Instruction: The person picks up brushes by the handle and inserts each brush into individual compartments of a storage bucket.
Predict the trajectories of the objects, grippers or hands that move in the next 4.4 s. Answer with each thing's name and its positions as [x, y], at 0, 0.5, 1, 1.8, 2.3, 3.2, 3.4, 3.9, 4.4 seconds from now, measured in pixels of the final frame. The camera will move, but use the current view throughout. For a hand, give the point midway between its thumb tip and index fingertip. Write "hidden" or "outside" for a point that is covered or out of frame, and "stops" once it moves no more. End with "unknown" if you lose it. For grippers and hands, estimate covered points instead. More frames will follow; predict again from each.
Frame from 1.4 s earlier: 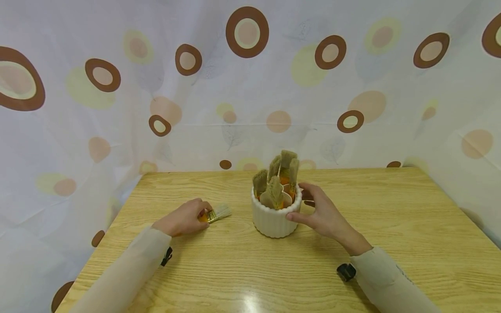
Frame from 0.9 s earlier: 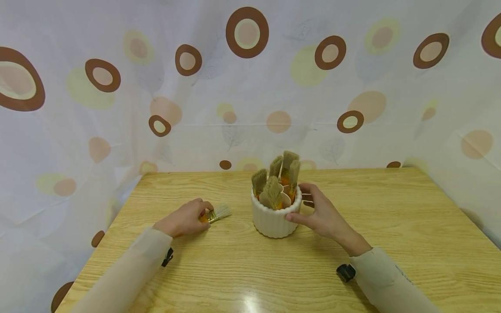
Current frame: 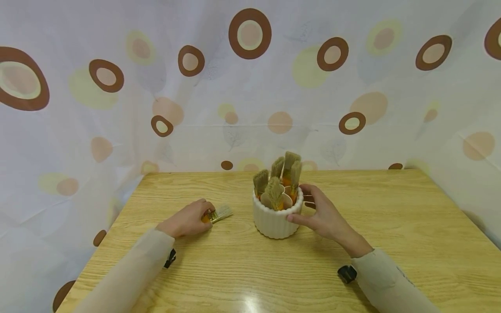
paintbrush with orange handle: [208, 217] [208, 215] [214, 208] [227, 198] [240, 186] [257, 176] [259, 178] [260, 182] [256, 182]
left hand: [221, 215] [223, 211] [229, 202] [239, 191] [250, 179] [265, 168] [267, 169] [267, 175] [260, 176]

